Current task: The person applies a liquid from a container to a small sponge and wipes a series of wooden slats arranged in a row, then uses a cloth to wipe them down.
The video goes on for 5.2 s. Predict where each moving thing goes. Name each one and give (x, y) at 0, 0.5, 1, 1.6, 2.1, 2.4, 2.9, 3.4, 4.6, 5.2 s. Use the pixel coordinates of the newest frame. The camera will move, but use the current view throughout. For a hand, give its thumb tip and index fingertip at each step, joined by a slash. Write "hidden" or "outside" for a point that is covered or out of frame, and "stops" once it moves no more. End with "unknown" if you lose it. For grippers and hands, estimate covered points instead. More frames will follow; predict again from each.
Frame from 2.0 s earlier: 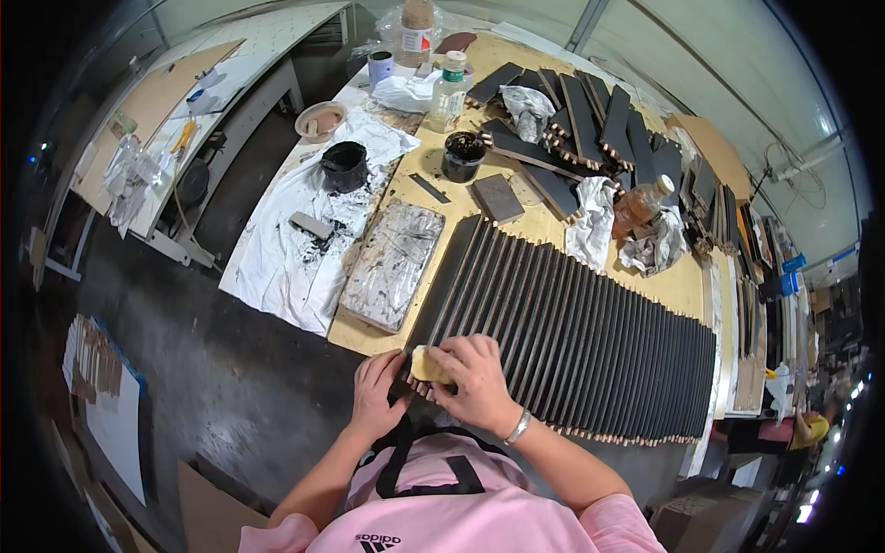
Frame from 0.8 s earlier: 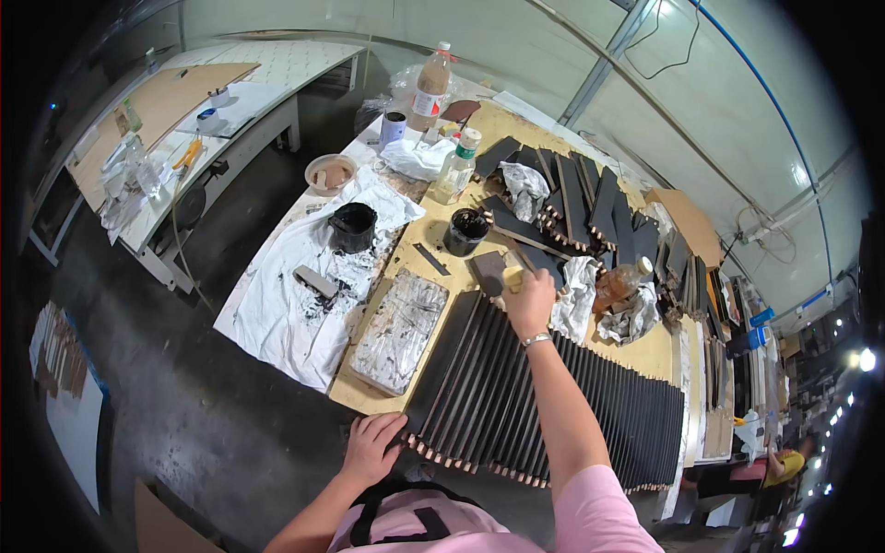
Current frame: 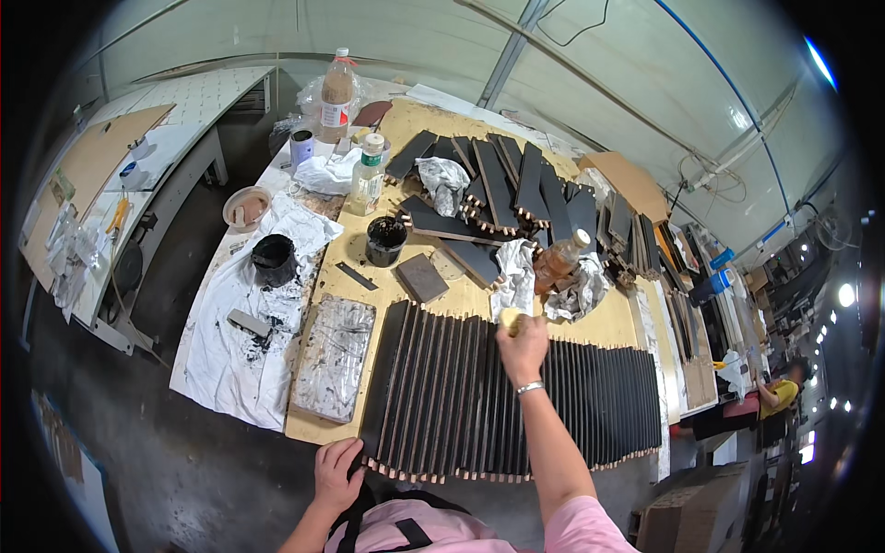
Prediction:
small yellow sponge: (512, 321) (418, 397) (456, 368) (470, 365) (406, 470) (546, 412) (549, 352) (523, 333) (537, 406) (517, 450)
left hand: (361, 471)/(360, 445) (362, 467)/(361, 442) (357, 468)/(356, 442) (356, 468)/(357, 443) (361, 464)/(363, 439) (357, 464)/(360, 440) (355, 463)/(356, 439) (354, 461)/(354, 440) (352, 455)/(347, 436) (354, 452)/(346, 435)
right hand: (500, 330)/(514, 329) (431, 406)/(441, 394) (455, 383)/(465, 372) (467, 382)/(477, 368) (413, 485)/(413, 465) (543, 426)/(554, 411) (541, 363)/(553, 354) (517, 343)/(530, 340) (533, 419)/(547, 406) (521, 463)/(530, 448)

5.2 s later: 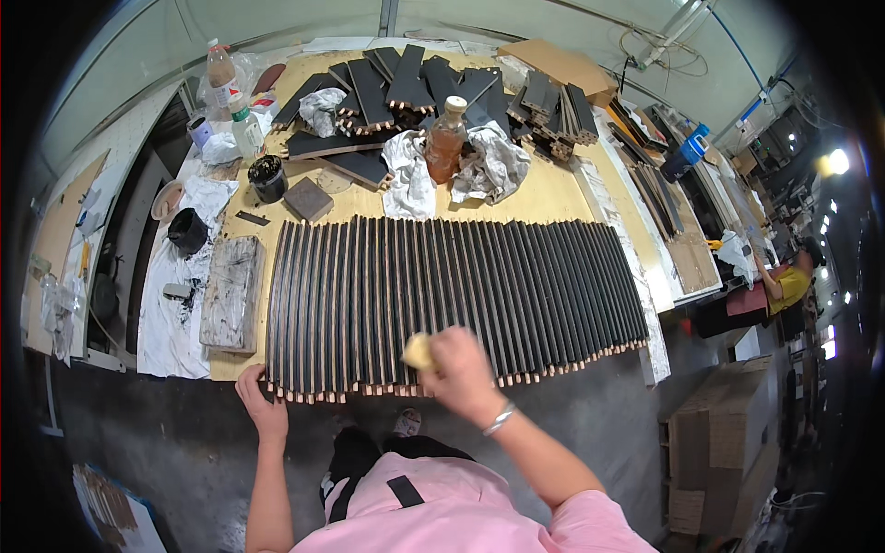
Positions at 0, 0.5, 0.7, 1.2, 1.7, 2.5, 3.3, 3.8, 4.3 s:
small yellow sponge: (418, 353) (509, 341) (450, 348) (471, 253) (550, 211) (559, 227) (638, 236) (593, 269) (506, 268)
left hand: (276, 386)/(262, 369) (276, 392)/(265, 367) (261, 412)/(242, 386) (306, 474)/(293, 463) (347, 463)/(336, 451) (367, 441)/(358, 430) (384, 427)/(377, 417) (379, 427)/(372, 418) (375, 441)/(367, 432)
right hand: (428, 368)/(431, 348) (509, 356)/(517, 338) (456, 365)/(453, 339) (477, 267)/(483, 253) (544, 216)/(556, 216) (558, 232)/(567, 229) (631, 242)/(642, 239) (594, 276)/(603, 270) (519, 278)/(523, 271)

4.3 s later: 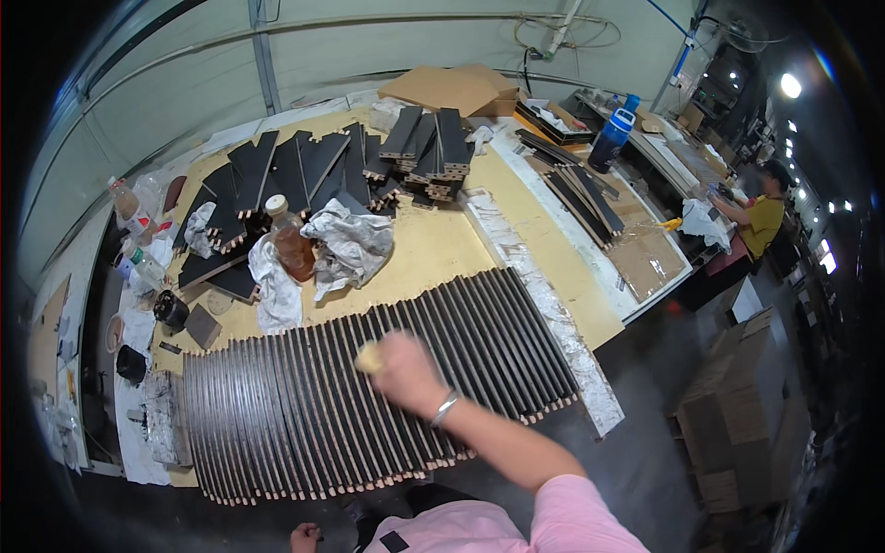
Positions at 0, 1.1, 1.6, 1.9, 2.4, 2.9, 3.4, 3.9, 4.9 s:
small yellow sponge: (369, 358) (555, 290) (563, 280) (509, 284) (517, 272) (492, 319) (448, 367) (410, 423) (281, 486)
left hand: (321, 522)/(315, 515) (331, 506)/(326, 500) (339, 495)/(334, 490) (337, 494)/(332, 490) (347, 478)/(342, 474) (341, 476)/(337, 472) (319, 504)/(315, 500) (307, 525)/(305, 519) (321, 498)/(318, 494)
right hand: (380, 368)/(382, 361) (567, 274)/(565, 269) (550, 286)/(567, 280) (505, 295)/(511, 278) (514, 285)/(526, 269) (486, 331)/(495, 313) (445, 380)/(456, 354) (410, 433)/(412, 413) (280, 493)/(272, 471)

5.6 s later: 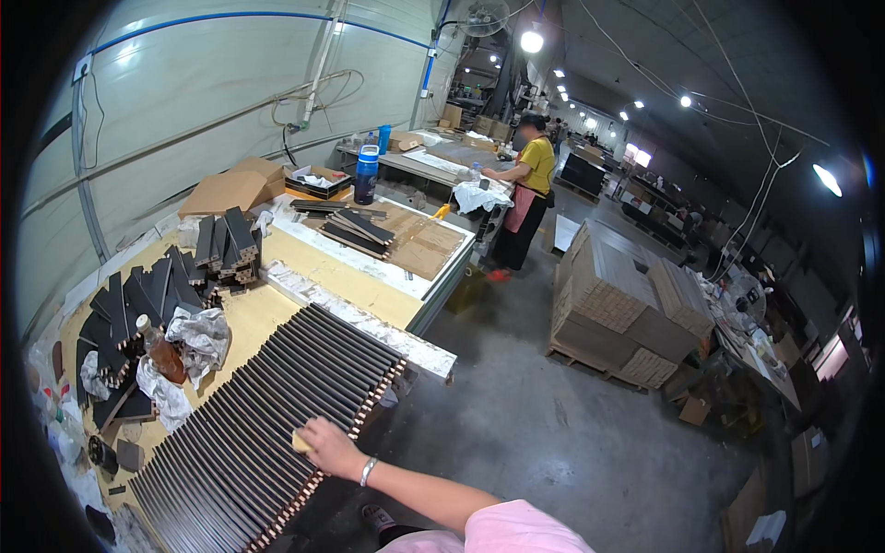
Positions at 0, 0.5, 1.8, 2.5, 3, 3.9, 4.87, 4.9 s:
small yellow sponge: (300, 441) (294, 447) (252, 391) (269, 361) hidden hidden (297, 304) (295, 304)
left hand: outside outside (305, 482)/(304, 487) (307, 480)/(305, 484) (308, 482)/(305, 486) (310, 481)/(306, 485) (342, 524)/(340, 530) (343, 528)/(341, 534)
right hand: (308, 450)/(298, 432) (305, 455)/(292, 442) (259, 393)/(252, 387) (279, 369)/(270, 357) (297, 321)/(291, 313) (305, 314)/(299, 306) (301, 311)/(293, 303) (298, 312)/(290, 306)

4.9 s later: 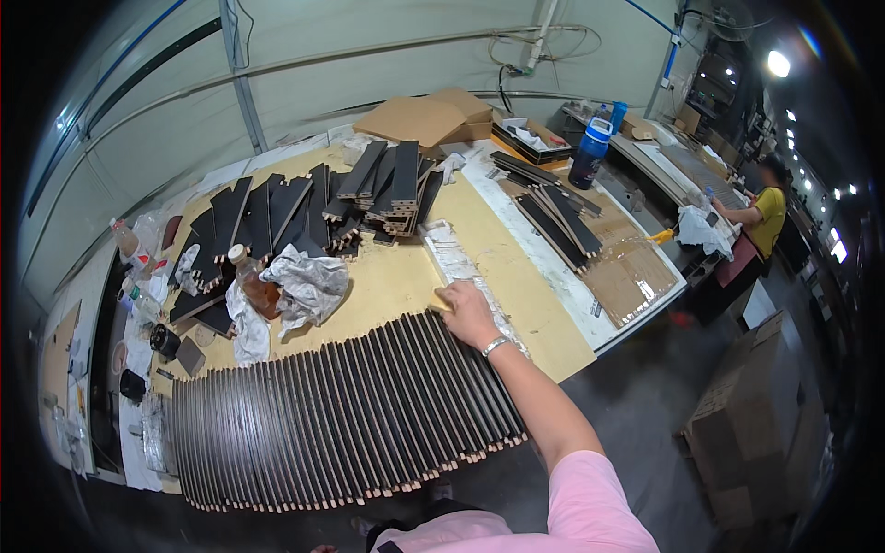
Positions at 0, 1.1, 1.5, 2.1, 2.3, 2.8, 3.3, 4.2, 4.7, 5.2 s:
small yellow sponge: (444, 297) (465, 311) (535, 446) (415, 384) (458, 455) (416, 539) (415, 431) (403, 304) (420, 284) (453, 337)
left hand: (337, 551)/(334, 549) (337, 544)/(337, 541) (328, 533)/(327, 531) (325, 545)/(322, 541) (318, 550)/(318, 545) (381, 537)/(405, 533) (404, 451)/(394, 434) (399, 318)/(395, 305) (417, 294)/(411, 280) (441, 351)/(442, 329)
right hand: (443, 310)/(436, 296) (465, 315)/(461, 298) (537, 452)/(528, 433) (424, 392)/(411, 373) (459, 462)/(453, 440) outside/(407, 518) (474, 517)/(462, 505) (510, 528)/(506, 527) (500, 472)/(529, 450) (483, 433)/(527, 424)

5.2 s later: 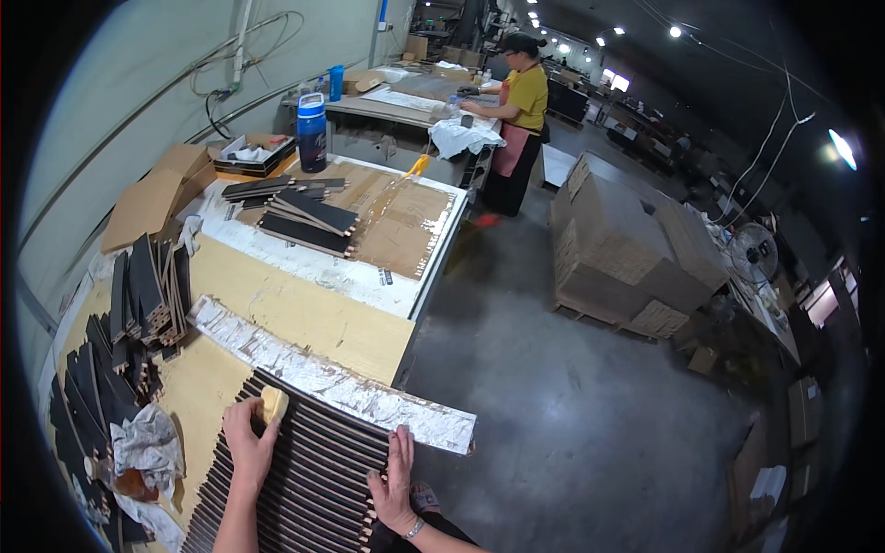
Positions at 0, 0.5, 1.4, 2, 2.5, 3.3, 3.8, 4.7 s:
small yellow sponge: (272, 405) (297, 404) (416, 450) (270, 418) (244, 414) (224, 448) (290, 477) (389, 542)
left hand: (274, 425)/(259, 406) (297, 424)/(285, 400) (410, 465)/(391, 445) (283, 434)/(262, 428) (258, 425)/(240, 423) (233, 451)/(220, 454) (307, 493)/(283, 485) outside/(370, 545)
right hand: (365, 469)/(394, 431) (383, 485)/(411, 444) (538, 549)/(547, 537) outside outside outside outside outside

